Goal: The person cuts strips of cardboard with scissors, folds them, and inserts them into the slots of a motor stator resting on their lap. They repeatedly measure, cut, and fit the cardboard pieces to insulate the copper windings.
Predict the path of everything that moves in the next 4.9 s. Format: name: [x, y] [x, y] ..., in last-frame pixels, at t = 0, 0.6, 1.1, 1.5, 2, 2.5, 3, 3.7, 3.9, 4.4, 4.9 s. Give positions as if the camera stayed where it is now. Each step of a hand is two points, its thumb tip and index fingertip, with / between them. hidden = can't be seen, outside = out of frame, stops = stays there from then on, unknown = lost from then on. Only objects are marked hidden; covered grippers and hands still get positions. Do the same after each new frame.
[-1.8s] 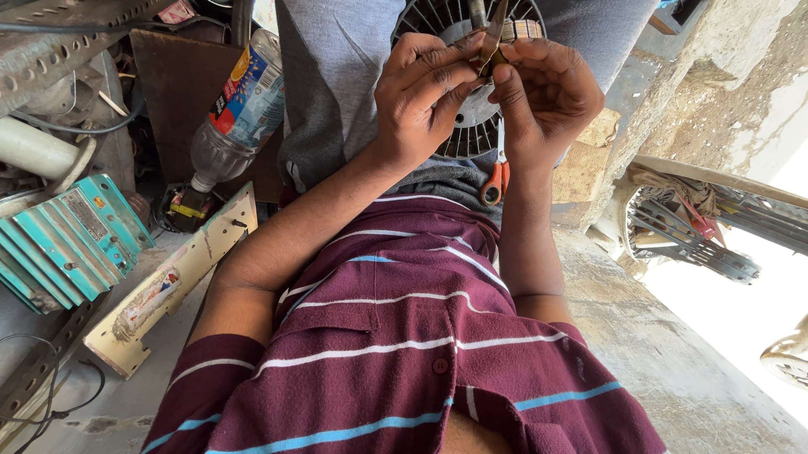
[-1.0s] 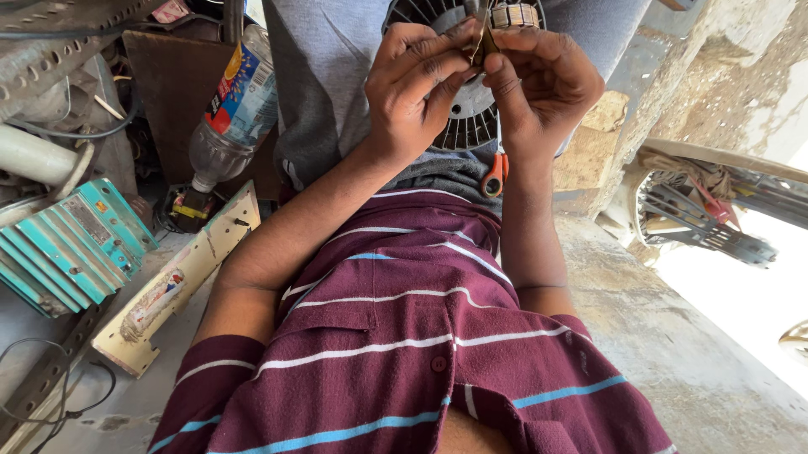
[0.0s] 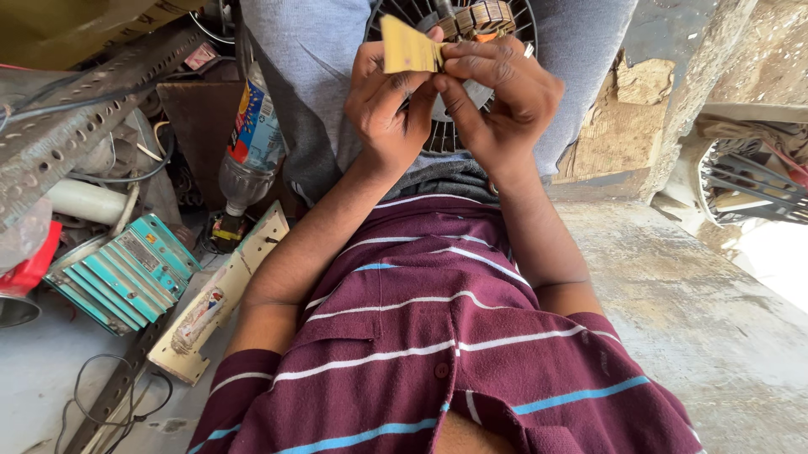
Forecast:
long yellow printed cardboard strip: [412, 50] [396, 145] [403, 141] [417, 147] [414, 154] [419, 155] [425, 151] [413, 137] [410, 139] [407, 145] [403, 146]
orange-handled scissors: [478, 167] [478, 167] [478, 167] [478, 167] [478, 167] [478, 167] [478, 167] [516, 150] [513, 159] [457, 186] [451, 187]
left hand: [444, 70]/[440, 58] [444, 136]/[440, 108] [448, 140]/[428, 93] [454, 142]/[441, 121] [460, 145]/[458, 134] [460, 146]/[459, 142] [465, 143]/[463, 136] [436, 132]/[429, 115] [435, 134]/[429, 121] [434, 138]/[430, 124] [431, 141]/[427, 125]
right hand: [438, 72]/[451, 64] [465, 138]/[471, 128] [478, 158]/[483, 152] [523, 200]/[520, 122] [511, 148]/[501, 123] [501, 140]/[506, 119] [511, 141]/[514, 122] [510, 177]/[523, 151] [510, 182]/[518, 159] [450, 228]/[439, 190] [442, 221]/[432, 184]

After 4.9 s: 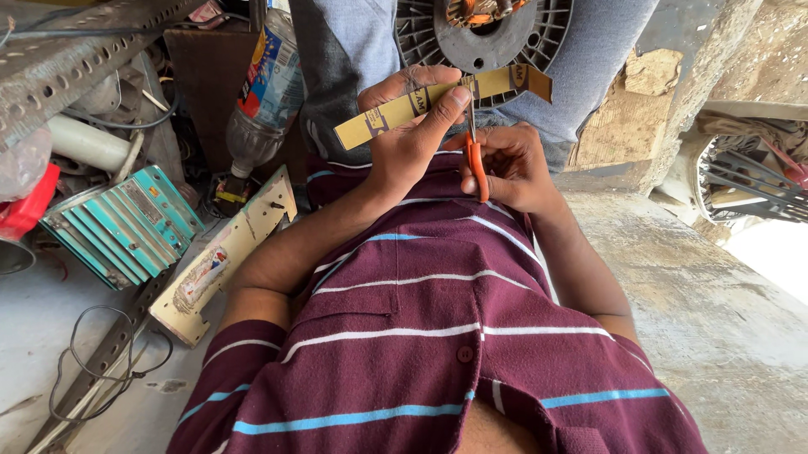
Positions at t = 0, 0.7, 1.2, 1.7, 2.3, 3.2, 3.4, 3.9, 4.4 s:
long yellow printed cardboard strip: [429, 100] [428, 100] [366, 73] outside outside [466, 63] [474, 78] [494, 126] [505, 110]
short creased yellow cardboard piece: hidden hidden [539, 83] [539, 83] [526, 99] [504, 125] [494, 135] [495, 138] [484, 130]
orange-handled scissors: [475, 148] [472, 145] [548, 144] [570, 100] [549, 87] stops
left hand: [459, 95]/[455, 79] [459, 94]/[459, 83] [441, 68]/[436, 59] unknown
right hand: [461, 185]/[452, 147] [456, 179]/[455, 157] [531, 152]/[547, 127] [549, 130]/[564, 129] [459, 160]/[478, 124] [509, 164]/[519, 162] [468, 172]/[475, 163] [491, 145]/[504, 136] [494, 123]/[496, 112]

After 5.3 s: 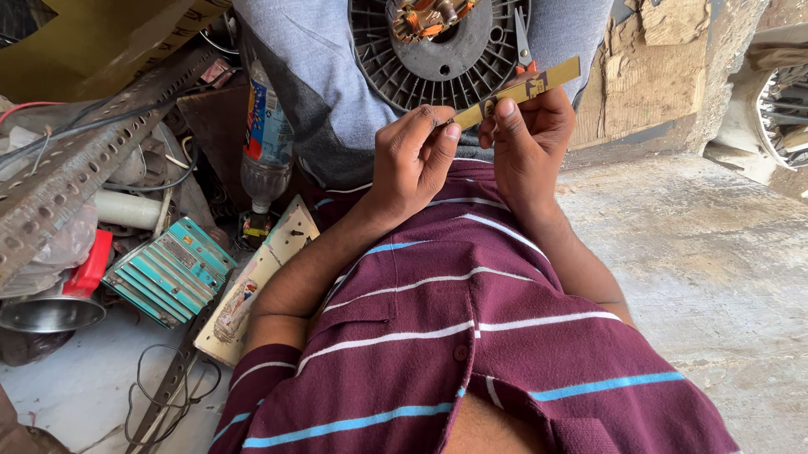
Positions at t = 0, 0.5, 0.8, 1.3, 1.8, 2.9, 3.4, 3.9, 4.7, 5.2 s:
long yellow printed cardboard strip: [511, 96] [515, 96] [515, 99] [517, 97] [525, 99] [466, 104] [452, 107] [453, 116] [449, 121] [446, 125]
orange-handled scissors: [524, 57] [524, 57] [524, 57] [524, 57] [524, 57] [530, 78] [511, 157] [493, 155] [489, 156] [485, 153]
left hand: [456, 121]/[455, 122] [456, 126]/[457, 122] [455, 125]/[456, 125] [456, 127]/[455, 128] [463, 136]/[463, 126] [438, 121]/[425, 153] [423, 124]/[412, 155] [429, 127]/[415, 159] [426, 131]/[407, 162] [428, 133]/[406, 163]
right hand: [507, 103]/[513, 81] [511, 105]/[517, 95] [509, 107]/[514, 100] [511, 107]/[516, 97] [508, 109]/[514, 99] [528, 110]/[538, 84] [511, 198]/[494, 159] [500, 198]/[483, 162] [494, 201]/[483, 175] [488, 201]/[478, 175]

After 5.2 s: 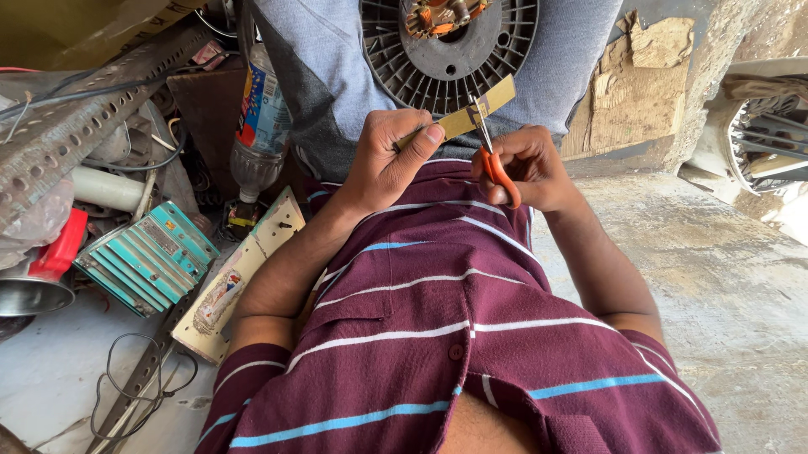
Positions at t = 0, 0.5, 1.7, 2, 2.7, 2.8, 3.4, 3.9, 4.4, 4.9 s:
long yellow printed cardboard strip: [456, 122] [405, 101] [382, 88] [424, 78] [423, 88] [416, 88] [497, 98] [474, 120] stops
short creased yellow cardboard piece: hidden [422, 96] [414, 16] [428, 11] outside [454, 17] [473, 94] [483, 85] [496, 74] [496, 74]
orange-handled scissors: [490, 154] [540, 76] stops
motor stator with copper windings and shaft: [443, 15] [443, 15] [443, 15] [443, 15] [443, 15] [470, 18] [483, 1] stops
left hand: [438, 129]/[411, 158] [409, 103]/[386, 125] [384, 89]/[366, 87] [409, 91]/[402, 90] [403, 95]/[411, 70] [400, 100]/[405, 73] [450, 120]/[436, 102] [465, 109]/[457, 135] [473, 121]/[467, 126] [488, 125]/[478, 104]
right hand: [490, 202]/[480, 176] [526, 93]/[540, 101] unknown

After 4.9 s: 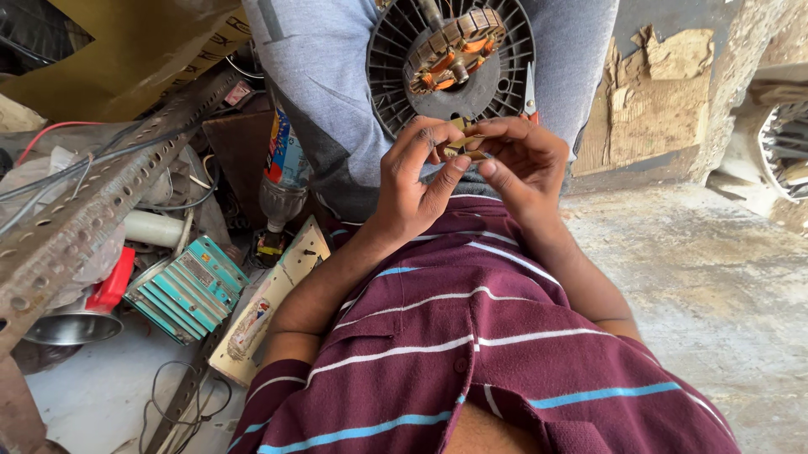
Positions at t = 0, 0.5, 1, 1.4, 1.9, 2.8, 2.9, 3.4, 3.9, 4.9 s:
long yellow printed cardboard strip: [461, 149] [466, 149] [463, 149] [465, 144] [467, 145] [470, 155] [470, 156] [474, 164] [478, 166] [487, 161]
left hand: [468, 157]/[459, 138] [470, 154]/[460, 145] [468, 153]/[459, 146] [466, 147]/[457, 148] [467, 148]/[459, 150] [471, 162]/[462, 157] [470, 163]/[463, 157] [462, 178]/[465, 165] [471, 185]/[473, 158] [479, 167]/[476, 160]
right hand: [481, 163]/[484, 131] [479, 153]/[481, 142] [477, 150]/[477, 144] [478, 148]/[476, 144] [479, 152]/[480, 142] [484, 150]/[486, 151] [485, 150]/[489, 151] [494, 151]/[496, 152] [491, 157]/[491, 153] [489, 170]/[485, 156]

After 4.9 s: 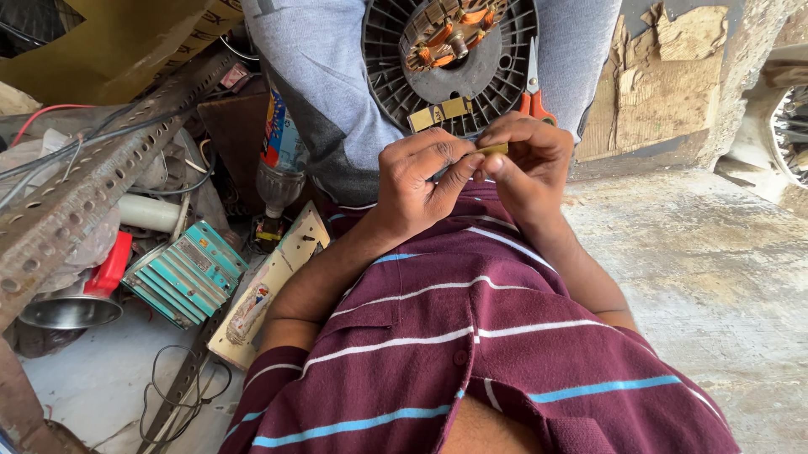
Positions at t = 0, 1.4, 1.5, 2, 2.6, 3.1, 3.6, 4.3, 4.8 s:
long yellow printed cardboard strip: [490, 150] [478, 170] [476, 170] [470, 169] [463, 175] [472, 167] [478, 161] [455, 166] [471, 174]
left hand: [482, 156]/[479, 149] [472, 181]/[469, 169] [472, 179]/[469, 169] [475, 173]/[465, 165] [474, 181]/[457, 173] [478, 186]/[456, 172] [462, 170]/[464, 169] [447, 154]/[431, 122] [468, 161]/[469, 154]
right hand: [492, 160]/[488, 145] [480, 166]/[478, 164] [478, 166]/[478, 164] [474, 164]/[476, 161] [470, 175]/[472, 165] [480, 165]/[485, 149] [479, 161]/[495, 151] [474, 195]/[477, 178] [478, 158]/[480, 157]

